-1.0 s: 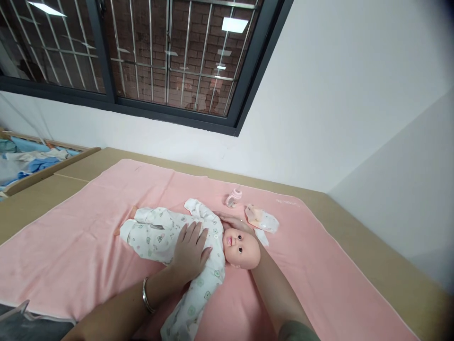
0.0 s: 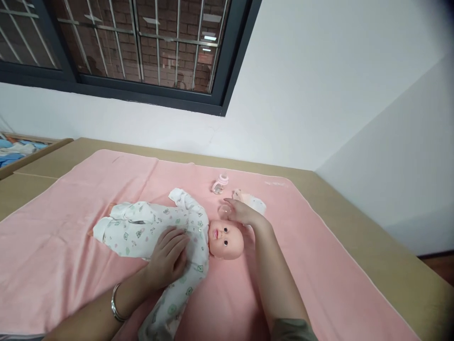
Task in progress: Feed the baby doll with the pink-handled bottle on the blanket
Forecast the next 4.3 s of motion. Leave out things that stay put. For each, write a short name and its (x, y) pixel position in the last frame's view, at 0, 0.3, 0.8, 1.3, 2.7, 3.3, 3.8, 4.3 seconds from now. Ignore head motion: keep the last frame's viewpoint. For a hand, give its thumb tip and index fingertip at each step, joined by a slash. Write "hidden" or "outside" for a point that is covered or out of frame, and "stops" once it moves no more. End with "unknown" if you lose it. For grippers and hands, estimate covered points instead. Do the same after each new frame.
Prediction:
clear bottle cap: (224, 209) (221, 208) (222, 200) stops
right hand: (229, 219)/(223, 201) (226, 211)/(220, 204) (224, 204)/(222, 192) (243, 214)/(247, 217) (258, 193)/(253, 191) (255, 201)/(253, 198) (256, 200)/(255, 200) (261, 196)/(259, 196)

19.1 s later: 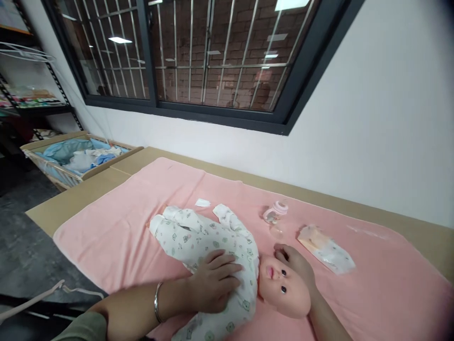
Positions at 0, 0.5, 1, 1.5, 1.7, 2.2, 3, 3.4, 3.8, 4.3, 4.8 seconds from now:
left hand: (228, 291)/(237, 286) (229, 292)/(237, 289) (227, 281)/(240, 284) (224, 277)/(240, 282) (224, 277)/(241, 282) (224, 276)/(241, 282) (224, 276)/(241, 282) (224, 276)/(241, 282) stops

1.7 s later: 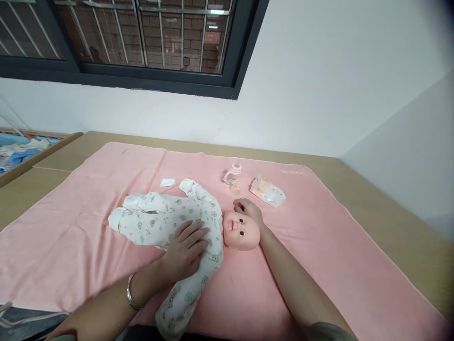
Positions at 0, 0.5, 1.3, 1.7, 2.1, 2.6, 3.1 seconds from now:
right hand: (237, 208)/(233, 205) (236, 208)/(232, 204) (237, 207)/(233, 205) (237, 208)/(232, 205) (237, 208)/(233, 205) (262, 200)/(259, 199) (259, 233)/(262, 229)

